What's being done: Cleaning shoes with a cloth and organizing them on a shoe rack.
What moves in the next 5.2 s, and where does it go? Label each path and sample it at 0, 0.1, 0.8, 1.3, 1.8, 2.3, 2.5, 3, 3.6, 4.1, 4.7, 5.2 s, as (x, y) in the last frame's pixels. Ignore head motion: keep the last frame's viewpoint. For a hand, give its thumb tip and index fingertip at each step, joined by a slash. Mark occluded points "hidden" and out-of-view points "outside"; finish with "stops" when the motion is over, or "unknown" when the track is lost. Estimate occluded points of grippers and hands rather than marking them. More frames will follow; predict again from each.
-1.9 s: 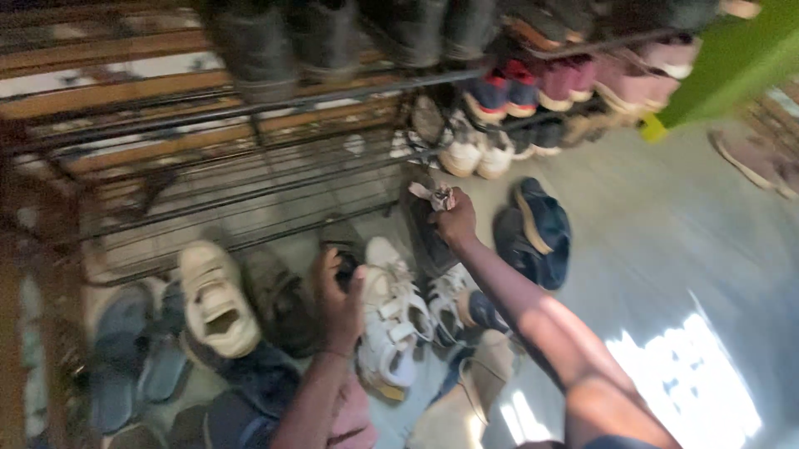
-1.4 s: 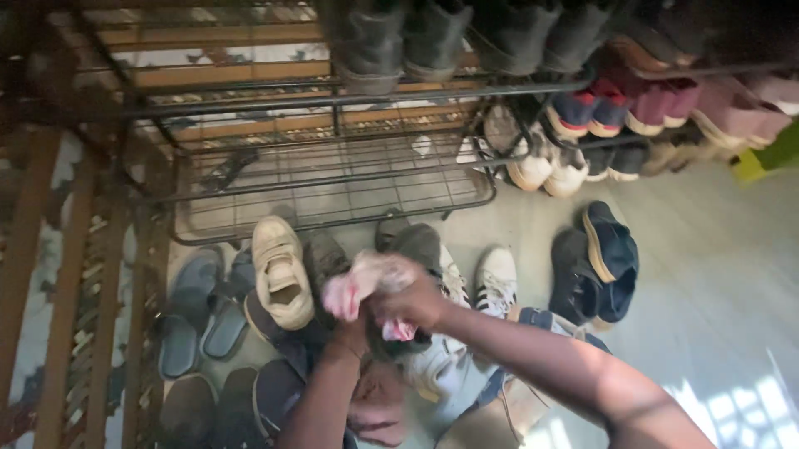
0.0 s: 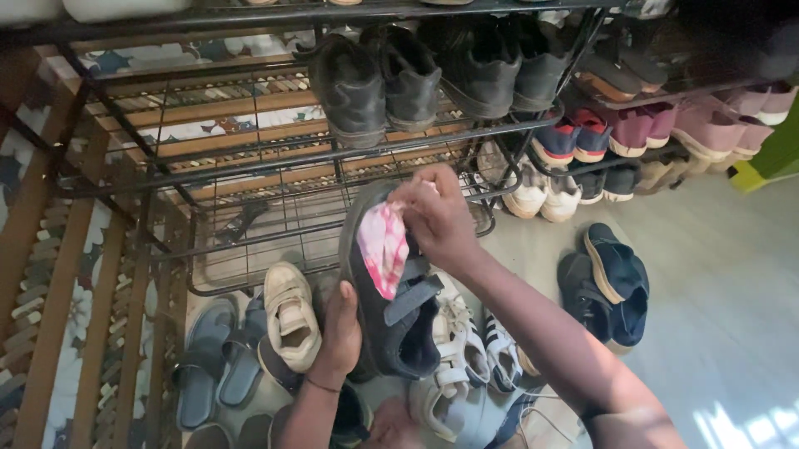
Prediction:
pink and white patterned cloth: (383, 246) (378, 216) (354, 335) (333, 264) (277, 287) (293, 314) (325, 348) (328, 375) (319, 203) (323, 304) (560, 283) (579, 336)
black velcro shoe: (393, 293) (398, 295) (344, 255) (285, 260) (283, 266) (265, 269) (253, 267) (298, 254) (281, 122) (288, 89) (283, 100) (283, 100)
black velcro shoe: (581, 296) (581, 296) (581, 296) (581, 296) (581, 296) (581, 296) (581, 296) (581, 296) (581, 296) (581, 296) (581, 296) (610, 298)
left hand: (345, 287)/(371, 269) (343, 284)/(367, 266) (300, 273)/(338, 255) (250, 275)/(296, 245) (243, 282)/(287, 241) (252, 305)/(269, 279) (217, 298)/(239, 264) (237, 253)/(247, 232) (302, 162)/(271, 145) (310, 132)/(270, 111) (323, 250)/(300, 237) (373, 282)/(366, 275)
right hand: (404, 217)/(394, 203) (412, 188)/(410, 176) (391, 316)/(381, 303) (363, 309)/(357, 294) (334, 275)/(319, 255) (336, 365)/(313, 353) (358, 361)/(358, 346) (340, 351)/(338, 245) (316, 174)/(315, 148) (320, 287)/(323, 280) (543, 282)/(548, 281) (579, 323)/(602, 329)

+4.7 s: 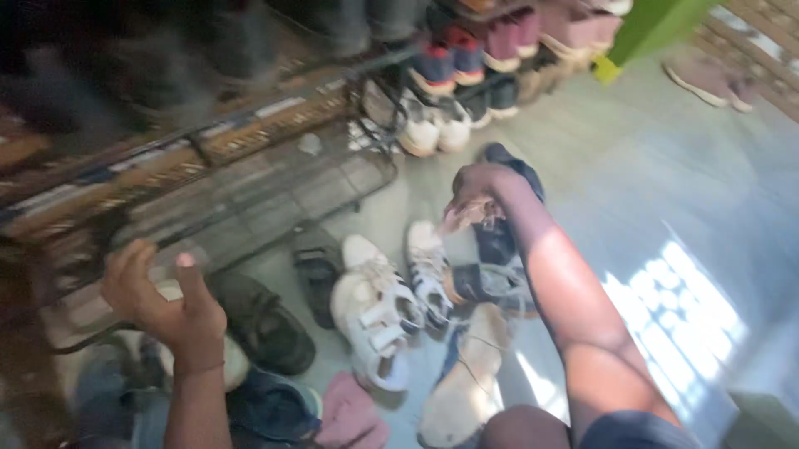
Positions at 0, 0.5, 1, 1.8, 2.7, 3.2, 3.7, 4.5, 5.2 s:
pink and white patterned cloth: (464, 215) (496, 256) (441, 226) (360, 239) (231, 278) (273, 247) (328, 176) (231, 350) (330, 395)
black velcro shoe: (494, 237) (499, 219) (415, 215) (240, 347) (301, 346) (345, 336) (262, 338) (246, 295) (133, 358)
left hand: (186, 258)/(153, 249) (271, 271)/(264, 266) (302, 267)/(291, 253) (194, 330)/(281, 271) (245, 310)/(307, 276) (294, 306)/(323, 275) (208, 314)/(279, 269) (277, 300)/(257, 277) (106, 306)/(168, 265)
right hand: (448, 218)/(454, 215) (494, 245)/(514, 244) (442, 226)/(437, 226) (368, 231)/(359, 224) (292, 273)/(269, 260) (302, 248)/(289, 234) (334, 194)/(317, 186) (305, 332)/(282, 314) (311, 349)/(263, 323)

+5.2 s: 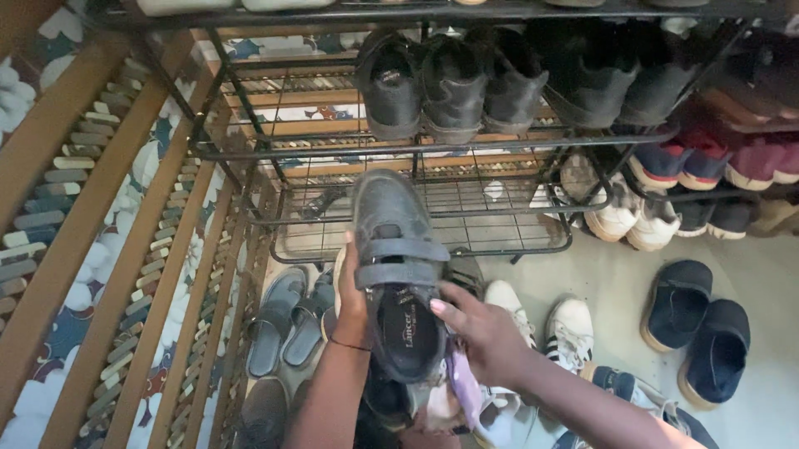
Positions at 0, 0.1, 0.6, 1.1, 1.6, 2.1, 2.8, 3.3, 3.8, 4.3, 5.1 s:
pink and white patterned cloth: (456, 393) (457, 392) (470, 331) (480, 283) (526, 270) (542, 263) (516, 272) (545, 308) (490, 316) (490, 233) (337, 252)
black velcro shoe: (398, 274) (400, 273) (420, 222) (320, 122) (330, 86) stops
dusty grey-black velcro shoe: (412, 309) (412, 309) (412, 309) (412, 309) (412, 309) (412, 309) (415, 310) (471, 262) (399, 273) (315, 293) (320, 292)
left hand: (341, 237)/(382, 228) (348, 235)/(377, 229) (429, 300)/(388, 218) (342, 156)/(286, 108) (343, 113)/(284, 83) (349, 145)/(303, 113) (437, 359)/(432, 347) (492, 353)/(493, 340) (373, 335)/(336, 265) (269, 290)/(331, 275) (283, 305)/(320, 293)
right hand: (452, 346)/(435, 304) (450, 344)/(439, 301) (448, 319)/(455, 251) (463, 293)/(479, 197) (510, 268)/(529, 207) (525, 257)/(547, 211) (504, 274)/(510, 244) (499, 294)/(507, 264) (441, 300)/(439, 250) (463, 205)/(486, 166) (312, 234)/(311, 203)

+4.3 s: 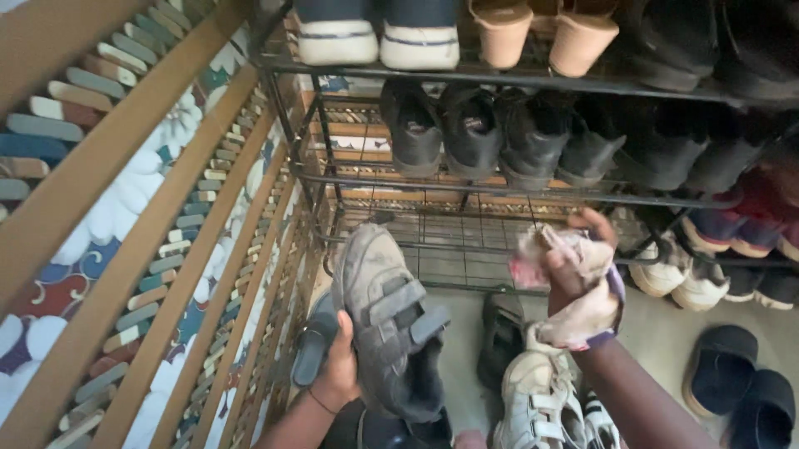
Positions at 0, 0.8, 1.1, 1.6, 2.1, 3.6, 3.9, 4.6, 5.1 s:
pink and white patterned cloth: (572, 284) (416, 284) (415, 318) (404, 300) (409, 290) (401, 307) (391, 330) (423, 359) (441, 285)
dusty grey-black velcro shoe: (391, 322) (381, 319) (373, 331) (381, 332) (375, 327) (368, 303) (360, 297) (366, 309) (402, 334)
left hand: (340, 312)/(395, 303) (342, 327)/(373, 318) (329, 316)/(373, 299) (346, 330)/(359, 300) (322, 325)/(359, 307) (326, 313)/(363, 298) (300, 313)/(367, 301) (311, 311)/(354, 289) (333, 302)/(390, 293)
right hand: (550, 256)/(570, 219) (394, 264)/(398, 235) (371, 304)/(383, 261) (384, 288)/(378, 260) (388, 293)/(380, 266) (400, 297)/(392, 274) (394, 366)/(369, 340) (426, 342)/(393, 325) (413, 276)/(418, 237)

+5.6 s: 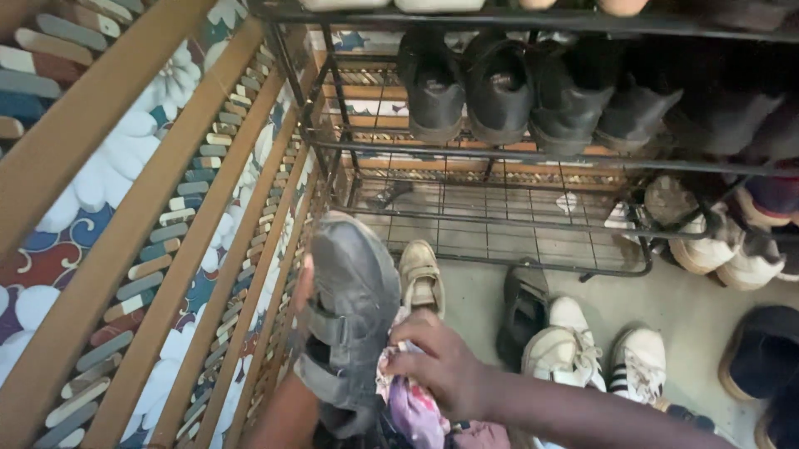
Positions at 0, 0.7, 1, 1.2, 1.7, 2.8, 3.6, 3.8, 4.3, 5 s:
pink and white patterned cloth: (409, 393) (424, 272) (403, 374) (410, 353) (447, 304) (415, 338) (402, 359) (408, 362) (410, 362) (412, 374)
black velcro shoe: (432, 87) (432, 87) (432, 87) (432, 87) (432, 87) (432, 87) (432, 87) (432, 87) (432, 87) (376, 68)
dusty grey-black velcro shoe: (350, 318) (402, 264) (375, 258) (373, 258) (410, 265) (374, 74) (337, 70) (306, 62) (311, 69) (311, 69)
left hand: (302, 260)/(348, 252) (360, 268)/(394, 262) (322, 258)/(370, 247) (321, 258)/(377, 247) (398, 329)/(370, 253) (389, 111)/(350, 65) (372, 124)/(314, 71) (334, 113)/(273, 62) (395, 114)/(338, 57) (388, 125)/(363, 64)
right hand: (402, 384)/(388, 364) (414, 275)/(414, 236) (411, 358)/(389, 335) (416, 358)/(395, 332) (430, 268)/(434, 236) (407, 311)/(399, 302) (397, 340)/(390, 332) (404, 347)/(395, 339) (411, 351)/(404, 343) (413, 361)/(407, 350)

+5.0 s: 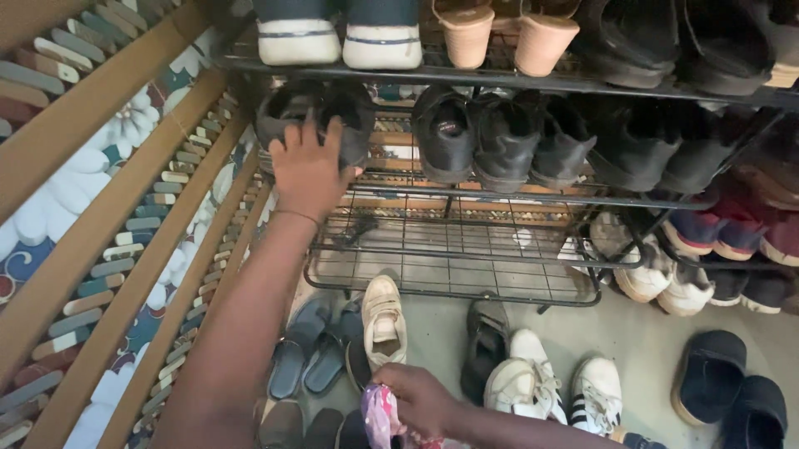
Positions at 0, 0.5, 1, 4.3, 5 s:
pink and white patterned cloth: (381, 418) (375, 422) (384, 424) hidden (397, 414)
black velcro shoe: (444, 135) (444, 135) (429, 134) (385, 135) (385, 135)
left hand: (359, 173)/(337, 121) (447, 188)/(434, 127) (443, 185)/(422, 136) (509, 191)/(520, 142) (518, 193)/(504, 126)

